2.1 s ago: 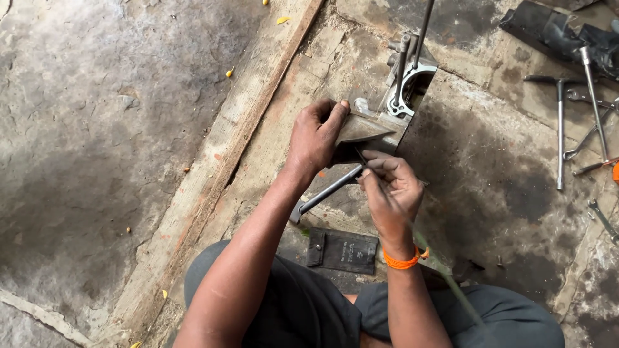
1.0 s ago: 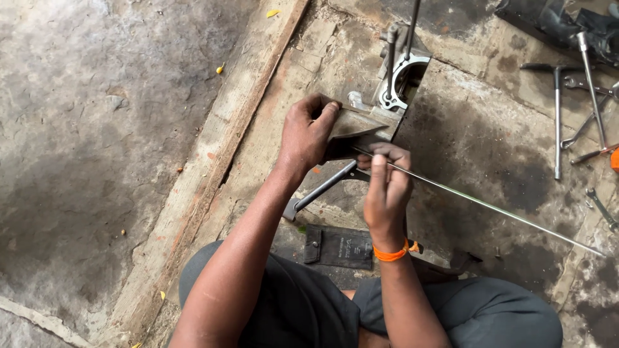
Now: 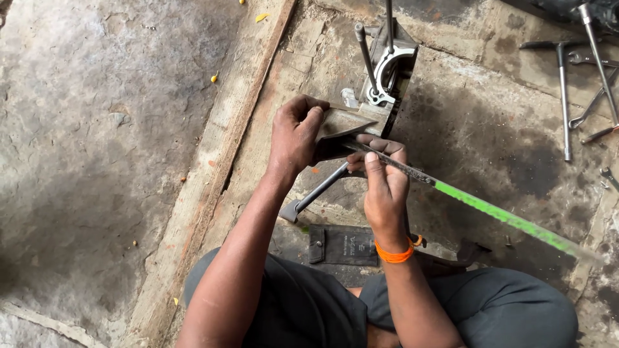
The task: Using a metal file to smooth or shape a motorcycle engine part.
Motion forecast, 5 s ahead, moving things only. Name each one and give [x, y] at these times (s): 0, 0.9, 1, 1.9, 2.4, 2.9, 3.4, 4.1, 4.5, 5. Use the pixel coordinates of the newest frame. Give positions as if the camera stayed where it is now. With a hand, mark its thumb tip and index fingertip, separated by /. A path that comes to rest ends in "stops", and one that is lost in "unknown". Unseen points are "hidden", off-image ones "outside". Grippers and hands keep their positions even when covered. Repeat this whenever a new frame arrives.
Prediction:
green hacksaw blade: [464, 197] [447, 233] [465, 220] [445, 226] [450, 228] [450, 241] [446, 244] [458, 225] [458, 209] [444, 212]
right hand: [370, 153]/[370, 144] [348, 164]/[357, 164] [350, 164]/[358, 162] [351, 161]/[350, 155] [355, 160]/[351, 153] [351, 159]/[346, 155] [353, 159]/[347, 161] [350, 156]/[345, 151] [351, 156]/[347, 152] [354, 152]/[352, 148]

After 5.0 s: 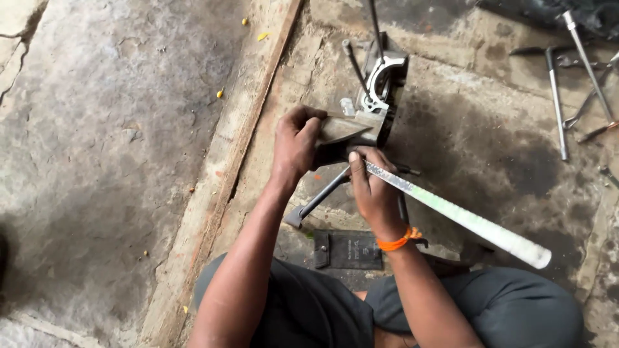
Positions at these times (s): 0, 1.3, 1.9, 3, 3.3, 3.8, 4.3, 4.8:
green hacksaw blade: [445, 207] [465, 176] [470, 175] [469, 206] [465, 173] [480, 215] [422, 253] [375, 263]
right hand: [354, 153]/[352, 149] [352, 155]/[348, 159] [342, 153]/[338, 163] [333, 155]/[332, 163] [344, 152]/[343, 159] [370, 162]/[371, 158] [346, 171]/[346, 163] [334, 180]/[339, 175]

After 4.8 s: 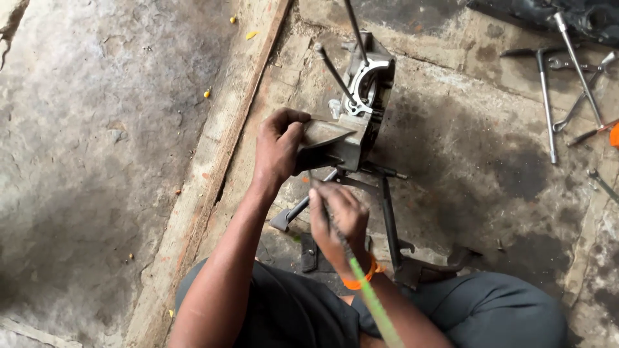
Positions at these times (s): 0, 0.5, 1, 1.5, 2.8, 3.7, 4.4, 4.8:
green hacksaw blade: [356, 269] [360, 270] [372, 254] [386, 248] [365, 267] [395, 241] [390, 238] [372, 265]
left hand: [297, 126]/[307, 118] [297, 125]/[309, 116] [297, 123]/[308, 117] [304, 122]/[313, 118] [310, 120]/[314, 115] [308, 120]/[313, 115] [310, 116]/[315, 113] [312, 111]/[318, 107]
right hand: [316, 184]/[321, 180] [332, 171]/[331, 164] [325, 175]/[326, 171] [330, 175]/[332, 176] [328, 171]/[328, 164] [331, 159]/[331, 155] [326, 158]/[326, 153] [330, 160]/[332, 155]

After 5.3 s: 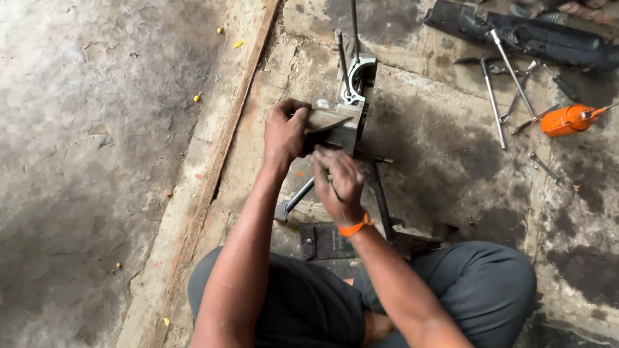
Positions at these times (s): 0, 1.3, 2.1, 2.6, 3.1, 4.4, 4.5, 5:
green hacksaw blade: [339, 198] hidden [389, 210] [397, 213] [334, 220] [385, 200] [384, 209] [376, 219]
left hand: [302, 109]/[308, 107] [300, 111]/[307, 109] [300, 109]/[307, 104] [316, 123]/[306, 105] [289, 104]/[302, 108] [290, 102]/[302, 104] [289, 103]/[301, 105] [278, 104]/[296, 105]
right hand: [317, 151]/[321, 155] [319, 152]/[320, 152] [321, 153]/[323, 154] [332, 148]/[332, 144] [304, 162]/[308, 152] [319, 145]/[322, 140] [319, 146]/[323, 141] [309, 155]/[312, 150]

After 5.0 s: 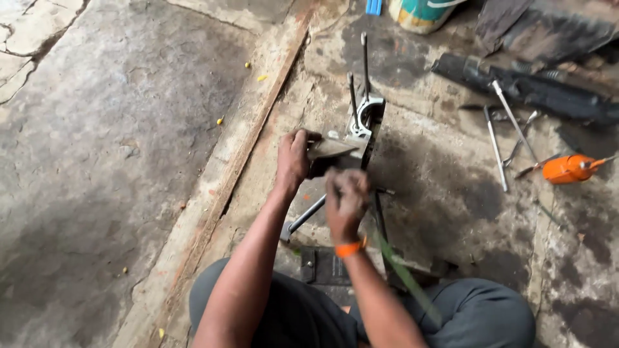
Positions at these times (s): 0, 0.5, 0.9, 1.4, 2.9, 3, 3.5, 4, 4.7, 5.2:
green hacksaw blade: [385, 246] [393, 230] [392, 217] [416, 212] [329, 237] [325, 234] hidden hidden [329, 269] [331, 269]
right hand: [325, 179]/[328, 176] [326, 173]/[330, 167] [306, 194]/[306, 189] [330, 170]/[332, 167] [329, 180]/[332, 160] [321, 177]/[327, 156] [321, 172]/[325, 154] [313, 182]/[317, 162] [311, 182]/[314, 167] [313, 177]/[314, 166]

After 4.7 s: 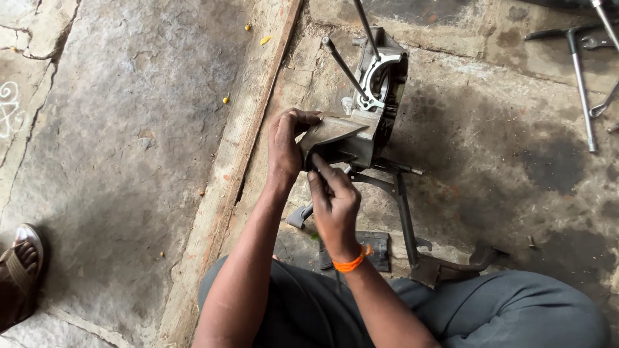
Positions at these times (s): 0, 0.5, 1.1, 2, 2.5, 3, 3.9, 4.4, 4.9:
green hacksaw blade: [337, 276] [337, 277] [339, 281] [336, 291] [344, 283] [348, 287] [345, 286] [367, 267] hidden
left hand: [290, 112]/[314, 119] [284, 114]/[312, 121] [286, 113]/[313, 120] [280, 118]/[309, 129] [281, 120]/[311, 129] [280, 123]/[312, 133] [275, 116]/[311, 130] [274, 113]/[312, 128] [272, 114]/[306, 118]
right hand: [312, 174]/[315, 155] [312, 169]/[312, 155] [314, 179]/[313, 166] [311, 180]/[312, 165] [315, 176]/[315, 162] [316, 176]/[316, 160] [310, 183]/[310, 167] [319, 156]/[319, 143] [310, 154]/[310, 139]

